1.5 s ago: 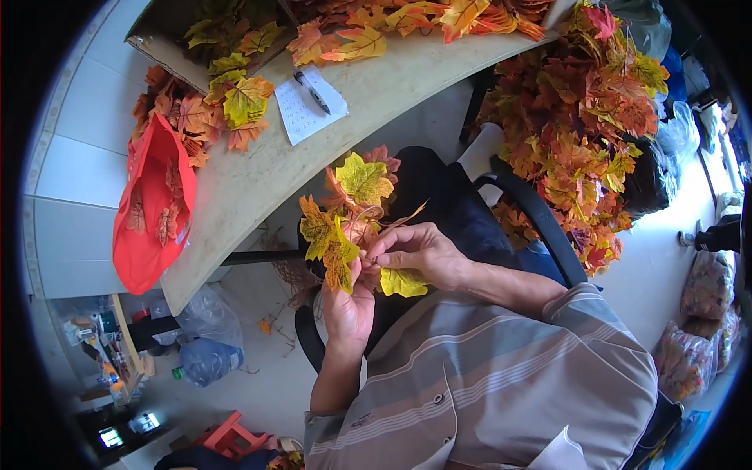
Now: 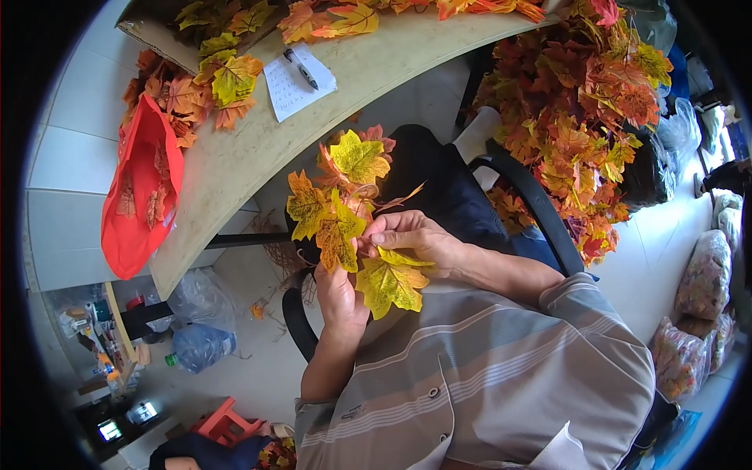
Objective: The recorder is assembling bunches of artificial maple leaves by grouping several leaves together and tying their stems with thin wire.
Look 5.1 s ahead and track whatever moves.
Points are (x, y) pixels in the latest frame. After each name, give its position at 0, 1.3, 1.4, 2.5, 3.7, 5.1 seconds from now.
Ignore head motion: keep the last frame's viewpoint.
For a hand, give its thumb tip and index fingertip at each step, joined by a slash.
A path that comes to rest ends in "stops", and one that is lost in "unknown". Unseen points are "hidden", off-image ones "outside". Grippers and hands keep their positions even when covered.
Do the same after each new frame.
bunch of artificial maple leaves: (347, 214) (352, 211) (352, 211) (361, 212) (371, 202) (344, 200)
left hand: (349, 243)/(354, 232) (357, 246)/(355, 230) (358, 247)/(356, 231) (354, 245)/(359, 225) (367, 246)/(377, 233) (356, 240)/(362, 234)
right hand: (378, 236)/(368, 240) (382, 235)/(379, 231) (382, 235)/(380, 231) (381, 240)/(381, 234) (395, 215)/(381, 199) (388, 16)/(392, 8)

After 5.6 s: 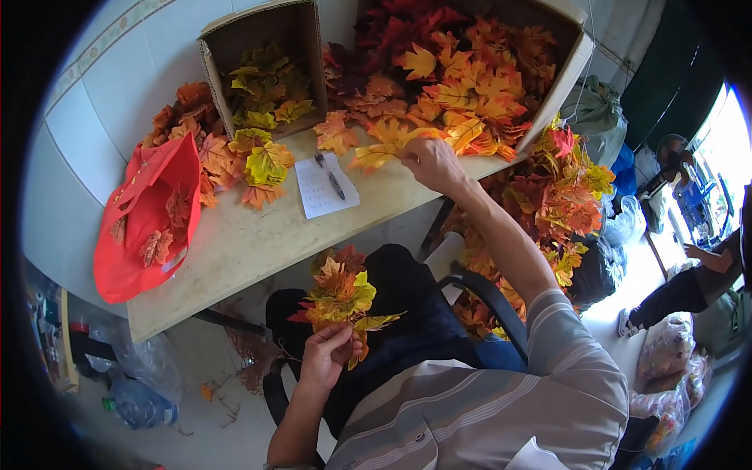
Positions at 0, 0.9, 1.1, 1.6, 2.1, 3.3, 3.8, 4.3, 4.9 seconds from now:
bunch of artificial maple leaves: (341, 300) (338, 296) (338, 295) (340, 298) (328, 295) (328, 292) stops
yellow-orange leaf sprig: (390, 147) (380, 93) (384, 82) (429, 125) (357, 307) (364, 318) stops
left hand: (346, 330)/(350, 325) (351, 331)/(356, 327) (350, 330)/(356, 327) (347, 331)/(352, 327) (331, 324)/(334, 321) (338, 329)/(337, 326) (337, 332)/(336, 326) (336, 329)/(334, 327) (341, 333)/(335, 327)
right hand: (410, 160)/(410, 157) (396, 104)/(398, 96) (399, 96)/(401, 92) (443, 135)/(435, 142) (368, 323)/(368, 319) (364, 331)/(358, 328) stops

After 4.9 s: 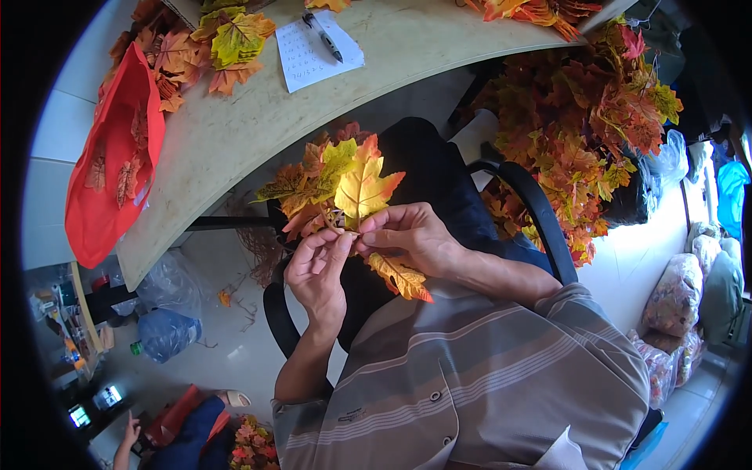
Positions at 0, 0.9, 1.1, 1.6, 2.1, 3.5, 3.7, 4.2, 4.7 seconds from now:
bunch of artificial maple leaves: (320, 184) (317, 187) (315, 190) (335, 191) (333, 202) (333, 197) (327, 207) (311, 209) (322, 200)
yellow-orange leaf sprig: (376, 219) (378, 224) (371, 221) (374, 241) (378, 227) (384, 211) (383, 237) (332, 199) (359, 210)
left hand: (343, 240)/(334, 233) (353, 241)/(346, 233) (346, 239)/(341, 232) (347, 238)/(348, 230) (350, 233)/(358, 239) (375, 279)/(388, 282) (382, 279)/(389, 284) (332, 235)/(341, 241) (336, 233)/(344, 238)
right hand: (370, 235)/(363, 232) (374, 233)/(369, 229) (371, 233)/(365, 230) (376, 237)/(372, 227) (369, 232)/(362, 229) (373, 234)/(368, 233) (363, 242)/(359, 241) (354, 152)/(351, 151) outside

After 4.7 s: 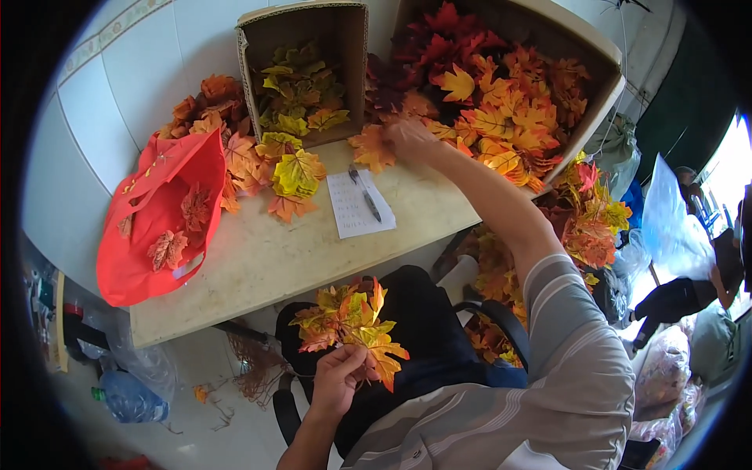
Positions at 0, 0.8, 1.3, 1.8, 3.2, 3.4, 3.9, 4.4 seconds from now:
bunch of artificial maple leaves: (350, 324) (354, 327) (355, 324) (350, 325) (334, 315) stops
pale orange leaf sprig: (411, 129) (406, 129) (409, 150) (414, 161) (386, 337) stops
right hand: (395, 140)/(388, 140) (400, 148)/(400, 146) (413, 159)/(420, 156) (417, 167)/(414, 161) (381, 356)/(375, 354) stops

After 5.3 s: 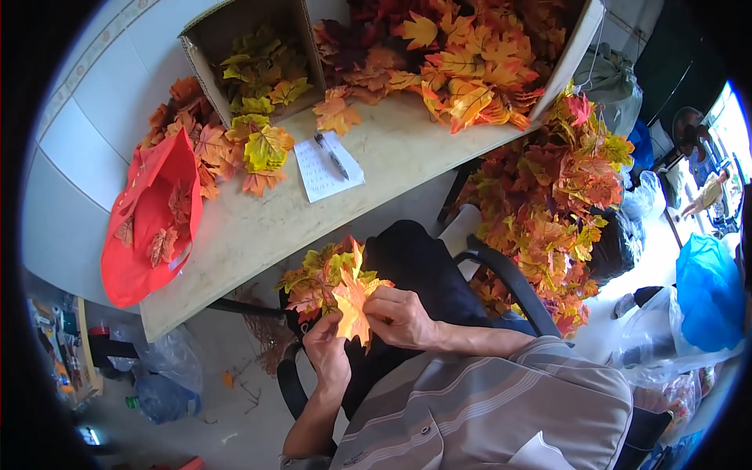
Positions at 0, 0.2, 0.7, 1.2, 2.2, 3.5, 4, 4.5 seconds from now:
bunch of artificial maple leaves: (329, 284) (329, 283) (331, 284) (329, 285) (333, 280) (343, 287) (341, 285) (351, 288)
pale orange leaf sprig: (355, 303) (357, 302) (358, 297) (351, 300) (361, 280) (362, 310) (363, 314) (362, 303)
left hand: (346, 325)/(344, 314) (347, 327)/(344, 309) (353, 321)/(353, 320) (349, 327)/(352, 314) (360, 316)/(366, 311) (370, 327)/(368, 320) (376, 334)/(378, 330) (363, 326)/(369, 325)
right hand: (370, 315)/(368, 314) (370, 311)/(369, 309) (370, 310)/(369, 303) (369, 312)/(368, 304) (373, 288)/(374, 281) (376, 302)/(377, 294) (375, 307)/(374, 301) (368, 40)/(373, 39)

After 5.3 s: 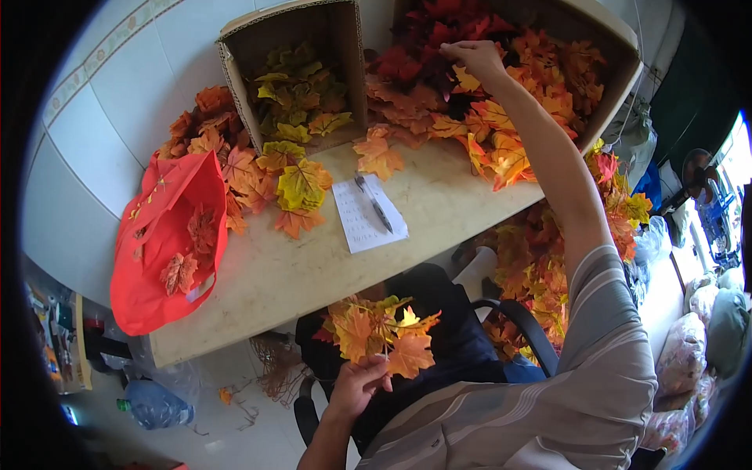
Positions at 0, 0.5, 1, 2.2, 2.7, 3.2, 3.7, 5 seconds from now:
bunch of artificial maple leaves: (376, 333) (373, 333) (350, 324) (353, 334) (362, 333) (365, 335) (364, 337) (391, 315)
pale orange leaf sprig: (383, 343) (377, 339) (328, 334) (324, 359) (360, 348) (341, 344) (355, 349) (390, 309)
red leaf sprig: (432, 68) (472, 243) (398, 348) (403, 360) (405, 355) (388, 352) (399, 354) (440, 326)
left hand: (381, 365)/(386, 360) (376, 362)/(378, 358) (363, 350)/(368, 345) (376, 368)/(370, 363) (376, 366)/(375, 364) (378, 370)/(382, 364) (381, 373)/(383, 365) (388, 364)/(392, 358)
right hand: (442, 48)/(443, 51) (481, 224)/(475, 218) (404, 383)/(401, 377) (396, 379)/(393, 374) (402, 363)/(392, 361) (399, 371)/(400, 363) (409, 373)/(407, 367) (415, 334)/(410, 323)

